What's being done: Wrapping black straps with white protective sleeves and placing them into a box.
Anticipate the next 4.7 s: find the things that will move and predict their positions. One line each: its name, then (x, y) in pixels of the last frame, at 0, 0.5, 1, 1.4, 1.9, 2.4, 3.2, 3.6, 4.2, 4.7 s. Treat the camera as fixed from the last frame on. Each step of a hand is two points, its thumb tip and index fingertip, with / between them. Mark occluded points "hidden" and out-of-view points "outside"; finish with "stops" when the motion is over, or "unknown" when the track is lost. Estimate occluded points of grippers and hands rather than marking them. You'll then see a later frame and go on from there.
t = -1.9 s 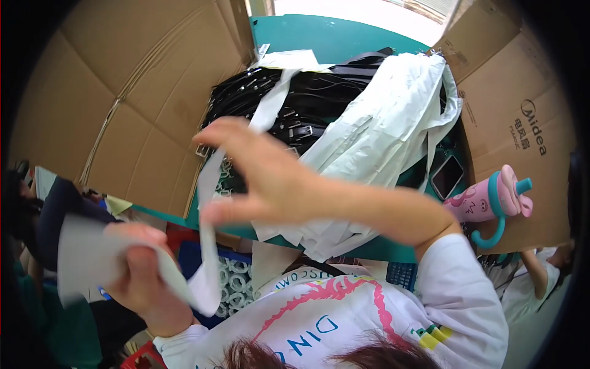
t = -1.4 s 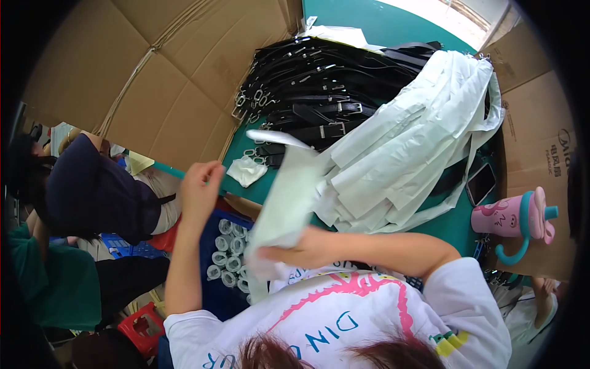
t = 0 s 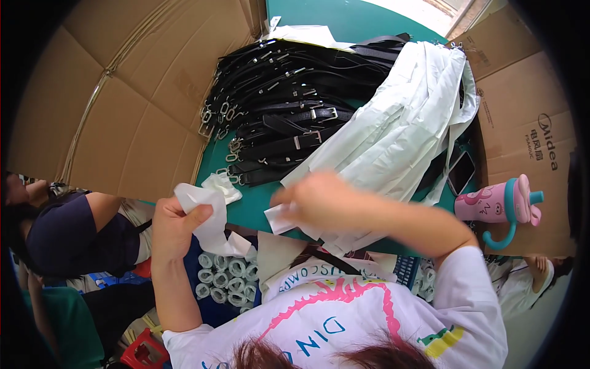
white protective sleeve: (208, 220) (238, 228) (289, 194) (292, 204) (288, 210) (300, 216) (304, 220) (267, 244) (292, 240) (308, 233)
black strap with metal clasps: (300, 141) (281, 132) (308, 134) (348, 139) (346, 147) (341, 164) (314, 127) (297, 158) (313, 180) (324, 186)
left hand: (213, 209)/(215, 201) (249, 221)/(248, 212) (300, 186)/(297, 179) (306, 194)/(304, 189) (303, 204)/(301, 195) (316, 206)/(311, 200) (309, 198)/(311, 192) (277, 223)/(281, 217) (303, 221)/(307, 207) (319, 210)/(322, 202)
right hand: (285, 222)/(281, 207) (296, 131)/(293, 117) unknown

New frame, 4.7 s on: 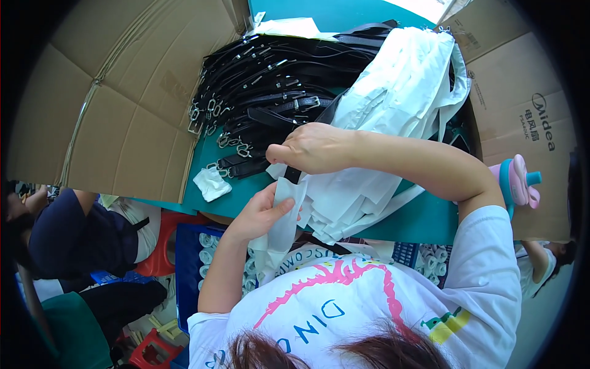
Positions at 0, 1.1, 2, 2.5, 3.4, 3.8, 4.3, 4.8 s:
white protective sleeve: (284, 221) (142, 263) (210, 211) (172, 257) (225, 206) (197, 212) (208, 205) (216, 194)
black strap with metal clasps: (293, 173) (211, 35) (58, 98) hidden (138, 214) (222, 160) (161, 73) (166, 169)
left hand: (293, 198)/(297, 190) (58, 203)/(85, 213) (161, 197)/(167, 177) (76, 334)/(72, 311) (135, 222)/(144, 202) (138, 210)/(141, 209) (149, 190)/(155, 187) (146, 174)/(158, 158)
right hand: (286, 163)/(282, 156) (337, 24)/(342, 38) unknown

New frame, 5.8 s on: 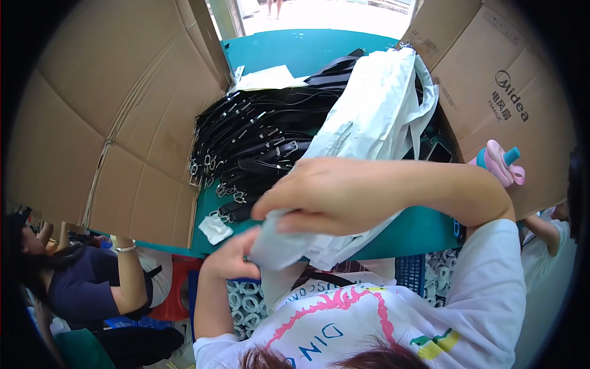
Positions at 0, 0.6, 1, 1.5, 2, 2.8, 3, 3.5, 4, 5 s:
white protective sleeve: (279, 244) (367, 127) (370, 126) (352, 154) stops
sheet of white adhesive strips: (269, 79) (269, 79) (269, 79) (269, 79) (269, 79) (300, 99) (284, 136) (259, 156) (258, 147) (263, 140)
left hand: (262, 273)/(271, 241) (313, 160)/(317, 154) (354, 118)/(343, 90) (358, 139)/(335, 106) (293, 89)/(283, 86) (291, 104)/(298, 102) (263, 170)/(271, 167) (229, 216)/(220, 199) (221, 169)/(221, 162) (355, 192)/(339, 158)
right hand: (290, 220)/(268, 207) (423, 13)/(420, 12) (355, 45)/(355, 42) (348, 45)/(350, 43) (421, 151)/(416, 153) (410, 168)/(406, 174) (392, 179)/(388, 185) (362, 205)/(359, 209) (372, 198)/(370, 202) (413, 216)/(409, 217)

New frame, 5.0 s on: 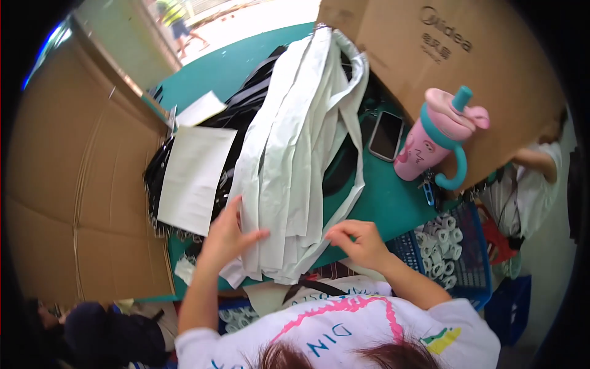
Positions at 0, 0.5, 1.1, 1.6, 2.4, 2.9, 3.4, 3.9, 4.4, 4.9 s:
white protective sleeve: (281, 152) (272, 192) (289, 244) (278, 247) (275, 238) (265, 261) (279, 261) (289, 266) (274, 261) (272, 255)
left hand: (260, 226)/(236, 195) (270, 246)/(260, 221) (302, 293)/(310, 287) (291, 303)/(294, 297) (274, 276)/(281, 280) (278, 274)/(285, 271) (261, 261)/(278, 260) (276, 276)/(278, 271) (268, 273)/(263, 268) (261, 258)/(271, 251)
right hand: (332, 233)/(330, 234) (264, 274)/(265, 272) (314, 255)/(308, 271) (268, 229)/(257, 232) (272, 245)/(263, 245) (288, 289)/(262, 270) (282, 265)/(271, 252) (285, 250)/(270, 251) (271, 259)/(260, 251) (272, 261)/(263, 245)

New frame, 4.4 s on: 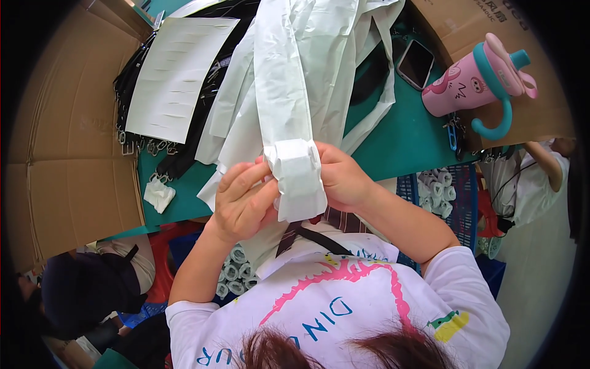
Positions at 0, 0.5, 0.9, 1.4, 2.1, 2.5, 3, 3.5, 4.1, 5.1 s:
white protective sleeve: (295, 171) (293, 161) (311, 164) (294, 183) (309, 177) (306, 153) (219, 93) (252, 48) outside (176, 23)
black strap with metal clasps: hidden hidden hidden hidden (280, 33) (286, 174) (249, 164) (293, 84) outside (187, 23)
sheet of white adhesive strips: (175, 77) (175, 77) (175, 77) (175, 77) (175, 77) (175, 77) (175, 77) (175, 77) (183, 52) (188, 48)
left hand: (283, 191)/(278, 180) (280, 160)/(291, 152) (293, 188)/(288, 166) (296, 218)/(286, 208) (311, 213)/(300, 191) (274, 199)/(290, 174) (237, 155)/(235, 123) (136, 136)/(133, 118) (171, 90)/(164, 77) (168, 69)/(169, 54)
right hand: (293, 166)/(271, 151) (294, 169)/(277, 143) (308, 163)/(284, 158) (310, 169)/(266, 133) (292, 148)/(269, 138) (306, 164)/(266, 135) (283, 92)/(280, 49) (287, 42)/(265, 47) outside (184, 3)/(178, 18)

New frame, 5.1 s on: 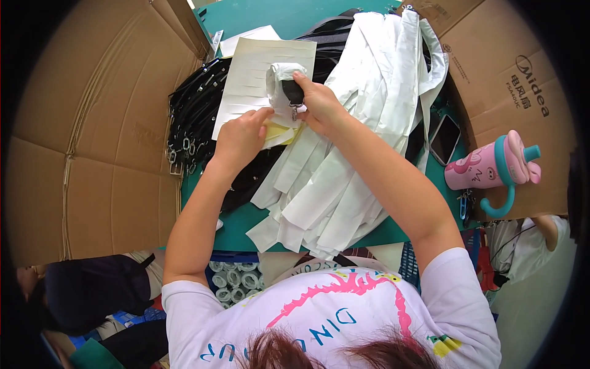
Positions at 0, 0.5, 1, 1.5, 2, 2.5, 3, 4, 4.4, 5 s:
white protective sleeve: (282, 87) (288, 84) (285, 79) (356, 133) (385, 148) (397, 139) (414, 137) (370, 161) (388, 138) (393, 149)
black strap with metal clasps: (292, 92) (296, 90) (292, 97) (367, 178) (390, 190) (403, 180) (405, 184) (410, 197) hidden hidden
small white adhesive strip: (275, 127) (256, 104) (126, 111) (353, 162) (377, 179) (386, 170) (405, 176) (386, 167) (409, 150) (387, 174)
left hand: (266, 128)/(268, 113) (232, 94)/(229, 98) (112, 109)/(129, 110) (360, 160)/(338, 156) (394, 176)/(370, 174) (373, 171)/(356, 166) (397, 173)/(385, 149) (373, 232)/(369, 140) (396, 195)/(365, 120) (379, 182)/(392, 171)
right hand: (295, 72)/(282, 81) (300, 72)/(287, 83) (291, 78)/(282, 89) (374, 160)/(364, 143) (392, 183)/(394, 158) (409, 162)/(398, 149) (410, 177)/(425, 156) (393, 207)/(414, 153) (399, 186)/(407, 163) (398, 190)/(401, 166)

